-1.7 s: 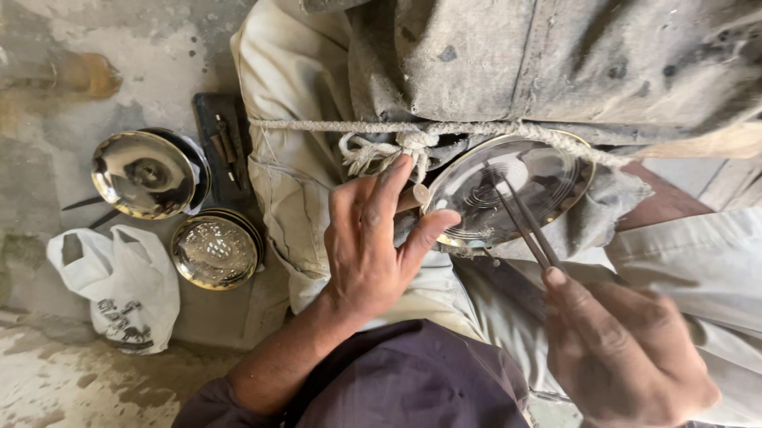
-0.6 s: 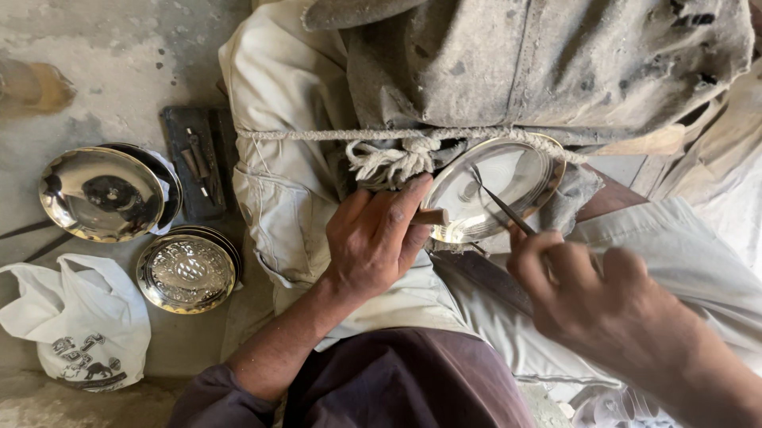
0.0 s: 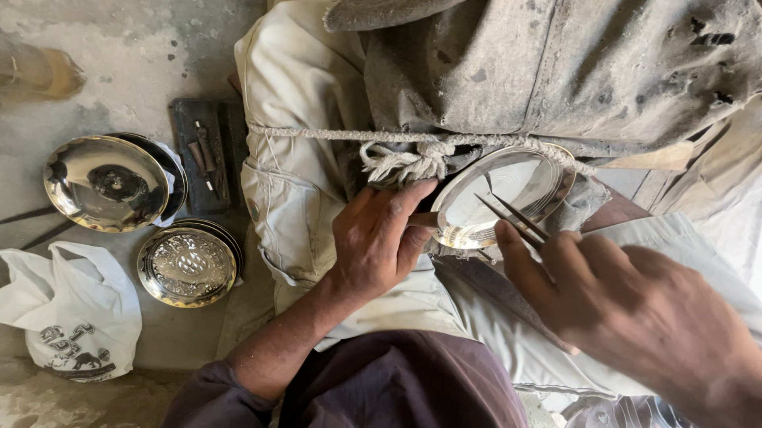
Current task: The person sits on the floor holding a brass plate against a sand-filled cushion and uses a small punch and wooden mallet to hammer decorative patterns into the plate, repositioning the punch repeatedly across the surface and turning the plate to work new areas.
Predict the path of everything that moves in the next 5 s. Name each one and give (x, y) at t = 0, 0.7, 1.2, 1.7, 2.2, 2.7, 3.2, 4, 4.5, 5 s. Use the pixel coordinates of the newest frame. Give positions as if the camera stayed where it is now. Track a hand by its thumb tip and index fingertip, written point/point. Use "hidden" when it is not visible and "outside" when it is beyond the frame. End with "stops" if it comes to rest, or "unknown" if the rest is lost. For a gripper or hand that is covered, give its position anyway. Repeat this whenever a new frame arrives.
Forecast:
engraved round brass plate: (502, 195) (503, 195) (503, 197) (527, 201) stops
small punch: (425, 220) (429, 226) (425, 223) (347, 233) (394, 233) (511, 176) (483, 176) (519, 179) (501, 174) (426, 202)
wooden mallet stick: (494, 289) (494, 289) (494, 289) (494, 289) (494, 289) (637, 312) (662, 268) (702, 197) (675, 190) outside
metal divider compass: (514, 219) (503, 220) (489, 194) hidden hidden hidden hidden hidden hidden hidden
left hand: (434, 225)/(426, 179) (442, 230)/(434, 186) (440, 225)/(424, 185) (358, 232)/(347, 213) (439, 250)/(416, 215) (522, 203)/(522, 167) (500, 199)/(492, 162) (507, 208)/(527, 162) (501, 205)/(512, 161) (466, 208)/(433, 199)
right hand: (565, 256)/(510, 238) (526, 277)/(537, 270) (528, 251)/(556, 257) (654, 328)/(678, 326) (582, 306)/(598, 295) (565, 322)/(589, 307) (586, 285)/(605, 270) (591, 262)/(607, 247) (596, 251)/(608, 232) (652, 229)/(674, 183)

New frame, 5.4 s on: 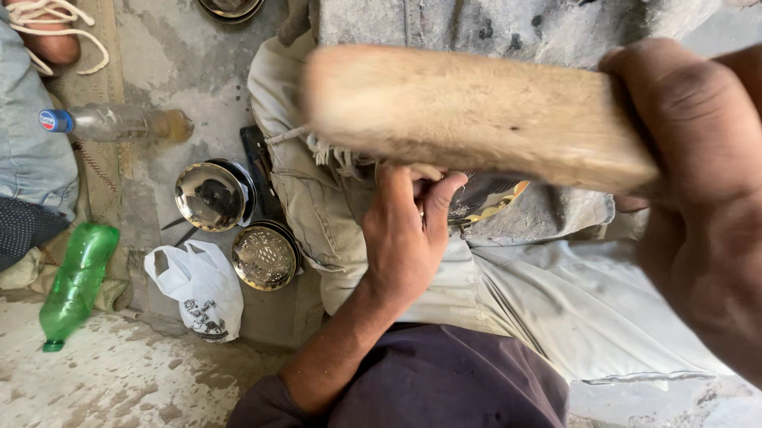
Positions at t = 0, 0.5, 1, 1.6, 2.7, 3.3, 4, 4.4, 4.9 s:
small punch: (425, 174) (533, 163) (556, 169) (464, 157) (475, 163) (555, 230) (454, 160) (419, 180) (477, 183)
wooden mallet stick: (494, 117) (682, 158) (643, 264) (614, 126) (652, 90) (613, 281) (649, 94) (503, 116) (513, 130)
left hand: (458, 183)/(431, 179) (492, 173)/(517, 148) (507, 182)/(523, 171) (474, 184)/(468, 140) (478, 194)/(473, 154) (511, 213)/(543, 210) (468, 187)/(452, 148) (450, 195)/(424, 177) (462, 196)/(439, 166)
right hand: (617, 146)/(588, 75) (656, 281)/(692, 241) (618, 324)/(659, 299) (635, 219)/(668, 162) (668, 223)/(674, 168) (599, 320)/(639, 291) (659, 215)/(689, 150) (650, 189)/(625, 105) (657, 184)/(624, 103)

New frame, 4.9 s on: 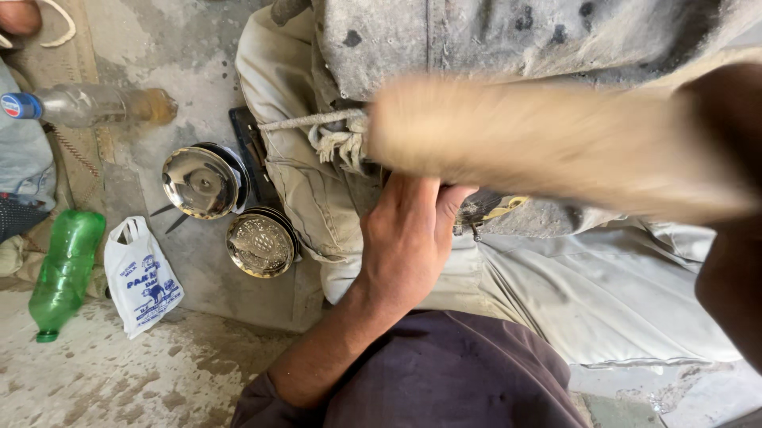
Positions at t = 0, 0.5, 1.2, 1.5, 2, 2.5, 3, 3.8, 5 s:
engraved round brass plate: (486, 204) (486, 204) (486, 204) (471, 161) (481, 143) stops
small punch: (488, 175) (546, 177) (350, 131) (351, 158) (346, 207) (561, 168) (577, 172) (437, 169) (559, 158)
wooden mallet stick: (560, 145) (707, 187) (674, 275) (633, 243) (631, 255) (748, 264) (724, 187) (531, 116) (692, 172)
left hand: (474, 189)/(450, 158) (497, 191)/(522, 173) (399, 163)/(380, 131) (389, 180)/(368, 171) (391, 209)/(361, 193) (514, 175)/(545, 149) (513, 175)/(551, 158) (473, 181)/(444, 167) (506, 171)/(534, 154)
right hand: (690, 187)/(665, 101) (670, 296)/(696, 254) (625, 309)/(657, 303) (606, 290)/(658, 252) (611, 276)/(655, 240) (684, 307)/(691, 283) (680, 266)/(691, 245) (666, 190)/(692, 157) (689, 258)/(702, 237)

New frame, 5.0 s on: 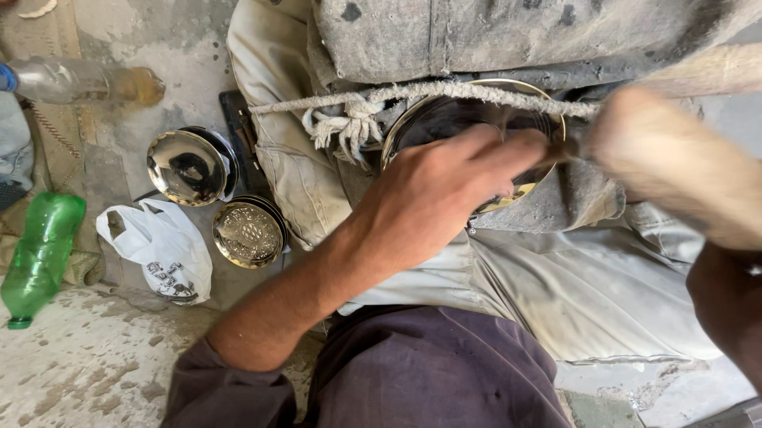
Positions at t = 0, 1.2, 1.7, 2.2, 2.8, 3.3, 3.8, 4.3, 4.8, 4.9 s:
engraved round brass plate: (474, 131) (474, 131) (474, 131) (474, 131) (472, 145) (489, 148) stops
small punch: (556, 152) (550, 147) (564, 158) (444, 167) (370, 118) (405, 166) (426, 164) (494, 140) (587, 198) (583, 208)
wooden mallet stick: (685, 172) (691, 144) outside (530, 115) outside outside (617, 99) (704, 75) (715, 251) (656, 277)
left hand: (501, 164)/(530, 147) (514, 171)/(525, 143) (511, 182)/(538, 153) (472, 176)/(443, 168) (388, 154)/(368, 150) (445, 186)/(413, 161) (473, 170)/(439, 164) (509, 174)/(491, 137) (527, 187)/(566, 176) (533, 191)/(560, 185)
right hand: (678, 258)/(691, 237) (693, 239)/(707, 216) (688, 255)/(701, 239) (650, 170)/(691, 135) (674, 252)/(680, 238) (692, 284)/(710, 281) (671, 210)/(722, 178) (686, 198)/(739, 159) (643, 305)/(695, 293) (624, 311)/(681, 288)

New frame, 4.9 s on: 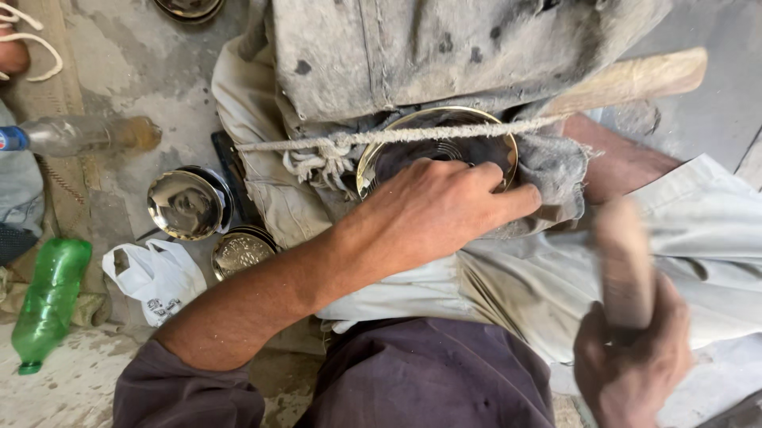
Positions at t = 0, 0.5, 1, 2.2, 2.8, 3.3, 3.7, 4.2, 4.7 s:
small punch: (543, 212) (429, 146) (442, 137) (421, 147) (525, 176) (482, 153) (444, 133) (419, 146) (407, 166)
wooden mallet stick: (626, 271) (688, 184) (614, 134) (517, 88) (618, 211) (643, 257) (750, 140) (532, 108) (498, 142)
left hand: (497, 200)/(521, 193) (453, 170)/(429, 131) (455, 163)/(436, 129) (452, 169)/(422, 159) (483, 177)/(506, 169) (457, 173)/(490, 155) (450, 167)/(436, 124) (440, 176)/(416, 145) (435, 177)/(406, 171)
right hand: (602, 306)/(649, 279) (646, 240)/(717, 194) (712, 155)/(702, 105) (651, 154)/(651, 64) (650, 282)/(665, 228) (576, 294)/(639, 273) (667, 232)/(755, 181) (652, 166)/(651, 67) (611, 181)/(614, 100)

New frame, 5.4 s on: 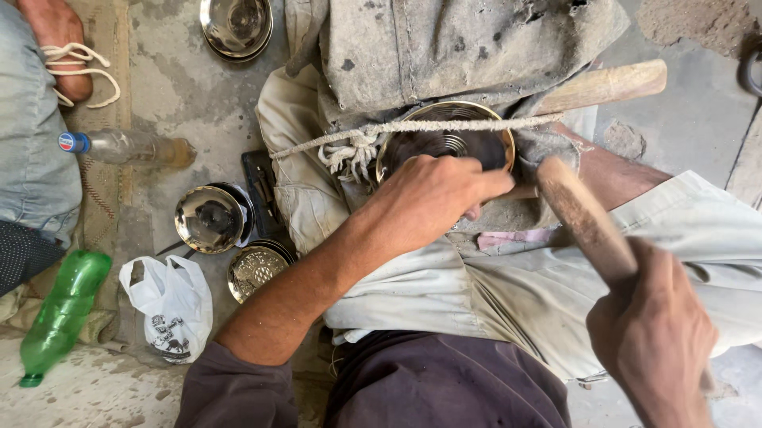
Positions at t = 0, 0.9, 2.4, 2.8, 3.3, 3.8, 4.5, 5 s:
small punch: (522, 193) (502, 157) (509, 165) (510, 173) (419, 152) (462, 148) (494, 164) (414, 173)
wooden mallet stick: (592, 226) (597, 179) (648, 185) (603, 203) (499, 114) (576, 95) (649, 163) (499, 141)
left hand: (480, 192)/(504, 182) (463, 170)/(487, 152) (476, 183)/(488, 163) (466, 179)/(483, 171) (439, 178)/(417, 160) (465, 178)/(450, 148) (462, 181)/(478, 160) (437, 185)/(410, 182)
right hand: (631, 281)/(652, 256) (601, 227)/(646, 196) (619, 257)/(658, 221) (597, 261)/(633, 227) (589, 153)/(581, 100) (625, 172)/(618, 127) (605, 231)/(633, 197) (600, 146)/(588, 107)

